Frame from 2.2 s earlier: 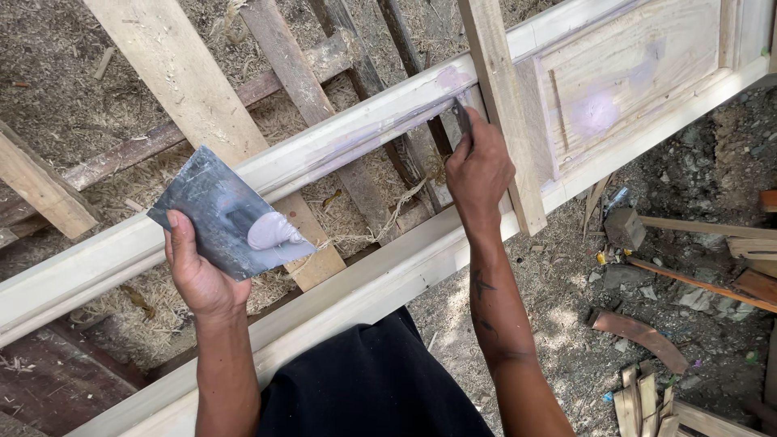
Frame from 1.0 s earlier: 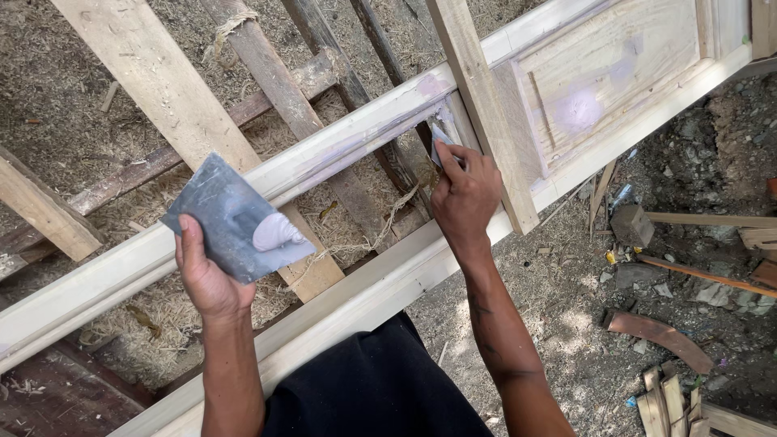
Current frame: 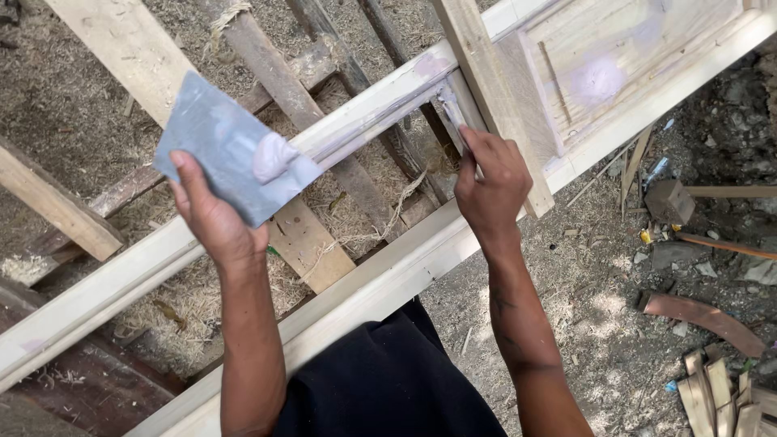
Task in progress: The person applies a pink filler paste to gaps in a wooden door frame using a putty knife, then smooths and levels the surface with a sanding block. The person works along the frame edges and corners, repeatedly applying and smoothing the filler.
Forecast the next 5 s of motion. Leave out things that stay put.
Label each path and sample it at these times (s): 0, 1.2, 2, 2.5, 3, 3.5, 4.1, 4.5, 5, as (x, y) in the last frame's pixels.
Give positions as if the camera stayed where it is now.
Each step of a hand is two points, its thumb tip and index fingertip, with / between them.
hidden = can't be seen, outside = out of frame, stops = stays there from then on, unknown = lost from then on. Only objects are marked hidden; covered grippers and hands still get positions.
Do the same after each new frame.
large metal plate with pink filler: (231, 152) (230, 192) (227, 198) (275, 186) (212, 214) (203, 207) (214, 210) stops
small metal putty scraper: (459, 131) (432, 117) (432, 151) (387, 242) (441, 150) (445, 126) (431, 123) (439, 130) (439, 125)
left hand: (175, 157)/(183, 130) (180, 193)/(189, 173) (172, 200)/(186, 171) (215, 201)/(234, 161) (142, 236)/(168, 185) (141, 222)/(162, 183) (155, 222)/(177, 189) stops
right hand: (469, 147)/(460, 128) (430, 137)/(422, 110) (431, 160)/(438, 140) (382, 273)/(389, 269) (438, 162)/(444, 153) (448, 126)/(450, 127) (427, 132)/(438, 122) (437, 139)/(448, 130) (439, 133)/(449, 125)

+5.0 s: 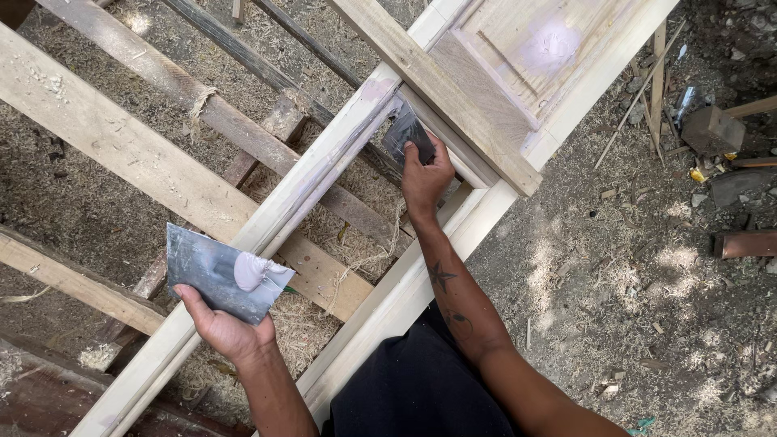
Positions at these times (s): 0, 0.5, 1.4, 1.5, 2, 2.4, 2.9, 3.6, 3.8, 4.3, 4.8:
large metal plate with pink filler: (222, 272) (229, 277) (289, 230) (294, 265) (231, 370) (318, 316) (363, 275) (311, 290) (297, 294) (311, 276) (343, 257)
small metal putty scraper: (408, 135) (391, 166) (396, 263) (408, 313) (373, 355) (403, 354) (465, 310) (486, 227) (492, 220) (487, 245) (515, 230)
left hand: (172, 295)/(189, 261) (180, 297)/(194, 263) (267, 235)/(292, 198) (254, 285)/(275, 239) (197, 402)/(205, 349) (293, 337)/(314, 309) (341, 288)/(366, 293) (286, 312)/(296, 284) (272, 314)/(286, 288) (290, 297)/(300, 272) (317, 271)/(330, 249)
right hand: (410, 142)/(418, 132) (392, 169)/(395, 160) (396, 287)/(399, 275) (404, 334)/(412, 328) (402, 353)/(377, 364) (409, 384)/(393, 374) (480, 304)/(462, 321) (511, 224)/(483, 235) (521, 201)/(493, 215) (514, 221)/(488, 238) (527, 231)/(514, 233)

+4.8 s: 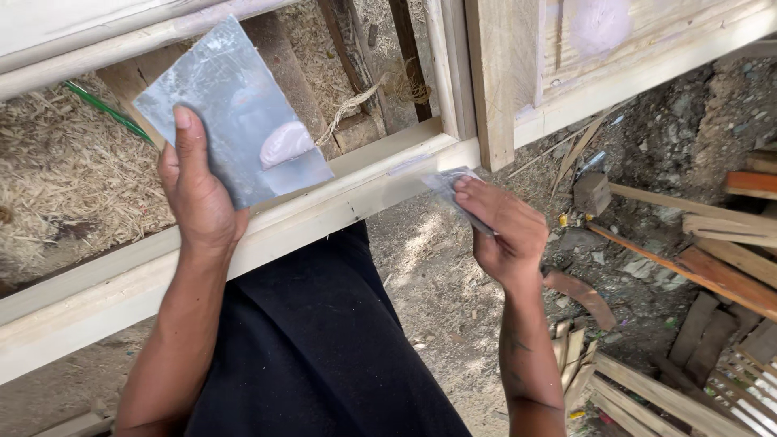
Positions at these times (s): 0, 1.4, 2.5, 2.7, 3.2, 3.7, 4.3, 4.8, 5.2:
large metal plate with pink filler: (233, 119) (388, 81) outside outside (197, 28) outside outside outside outside
small metal putty scraper: (459, 197) (428, 183) (435, 86) (365, 92) (441, 103) (425, 109) (437, 104) (436, 101) (357, 148)
left hand: (180, 116)/(217, 97) (366, 73)/(364, 104) outside outside outside outside outside outside outside
right hand: (470, 203)/(459, 199) (423, 211)/(409, 183) (419, 104)/(414, 78) (385, 128)/(378, 93) (441, 122)/(446, 97) (408, 118)/(415, 87) (429, 115)/(433, 89) (425, 122)/(428, 85) (337, 186)/(356, 164)

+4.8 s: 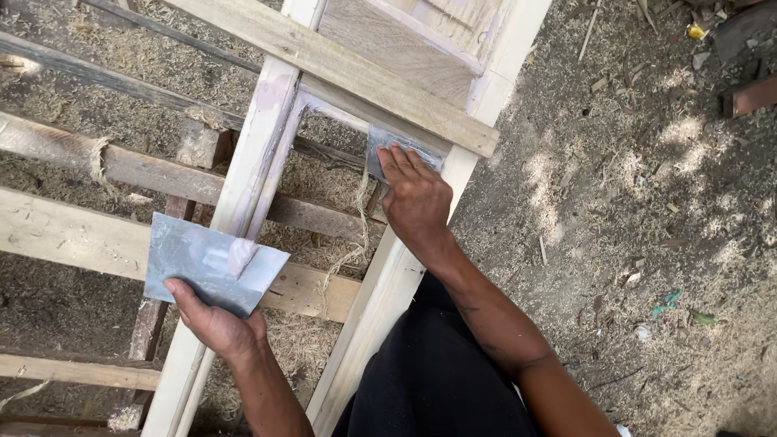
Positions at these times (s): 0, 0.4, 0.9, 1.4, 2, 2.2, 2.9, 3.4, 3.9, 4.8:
large metal plate with pink filler: (211, 263) (228, 262) (323, 277) (266, 349) (234, 383) (226, 378) (237, 369) (224, 376) (220, 391) (254, 375)
small metal putty scraper: (398, 155) (342, 286) (405, 322) (418, 157) (394, 149) (385, 153) (387, 144) (388, 157) (410, 150) (366, 390)
left hand: (165, 290)/(176, 263) (184, 298)/(198, 248) (282, 302)/(306, 267) (222, 389)/(231, 338) (200, 427)/(205, 378) (195, 422)/(200, 373) (206, 408)/(212, 362) (197, 416)/(203, 369) (193, 431)/(198, 385) (232, 404)/(238, 362)
right hand: (404, 175)/(383, 152) (354, 313)/(347, 299) (424, 324)/(399, 330) (426, 164)/(418, 146) (414, 157)/(393, 135) (396, 169)/(375, 156) (410, 149)/(381, 128) (403, 174)/(371, 168) (413, 176)/(395, 166) (397, 381)/(355, 402)

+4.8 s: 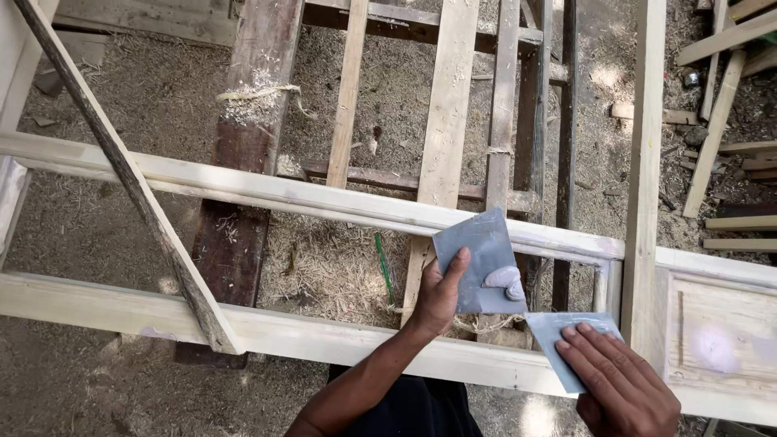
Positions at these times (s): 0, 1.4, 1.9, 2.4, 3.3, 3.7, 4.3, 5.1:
large metal plate with pink filler: (481, 263) (460, 224) (441, 225) (434, 219) (416, 213) (430, 216) (449, 230) (434, 228)
small metal putty scraper: (573, 345) (599, 325) (611, 333) (601, 319) (604, 328) (599, 276) (604, 288) (589, 289)
left hand: (462, 252)/(476, 250) (451, 220)/(460, 225) (430, 221)/(438, 220) (424, 215)/(433, 216) (406, 209)/(415, 210) (419, 212)/(429, 218) (439, 222)/(445, 220) (425, 220)/(431, 218)
right hand: (590, 365)/(565, 339) (593, 343)/(579, 316) (594, 350)/(586, 327) (590, 334)/(576, 312) (593, 342)/(584, 326) (616, 299)/(604, 279) (602, 299)/(613, 282) (587, 298)/(588, 286)

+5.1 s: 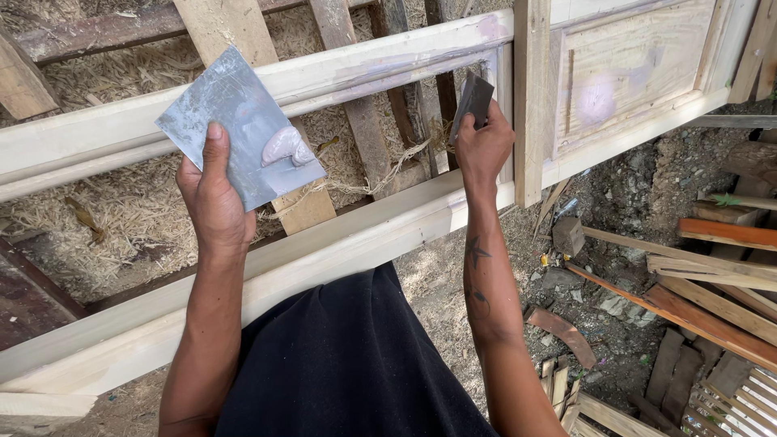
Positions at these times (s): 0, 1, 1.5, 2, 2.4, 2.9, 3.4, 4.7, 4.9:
large metal plate with pink filler: (239, 130) (261, 177) (331, 180) (274, 182) (236, 188) (251, 180) (274, 174) (204, 174) (192, 176)
small metal putty scraper: (472, 104) (409, 189) (407, 237) (435, 231) (443, 231) (453, 222) (486, 200) (357, 230) (366, 249)
left hand: (213, 130)/(227, 112) (226, 200)/(241, 162) (322, 183)/(333, 183) (222, 163)/(241, 157) (209, 182)/(224, 164) (225, 171)/(238, 157) (257, 166)/(266, 149) (178, 173)/(200, 155) (167, 175)/(193, 158)
right hand: (472, 117)/(471, 101) (419, 204)/(413, 190) (427, 250)/(397, 236) (464, 228)/(437, 224) (465, 244)/(432, 237) (474, 231)/(443, 225) (523, 207)/(499, 197) (371, 253)/(372, 245) (394, 265)/(381, 249)

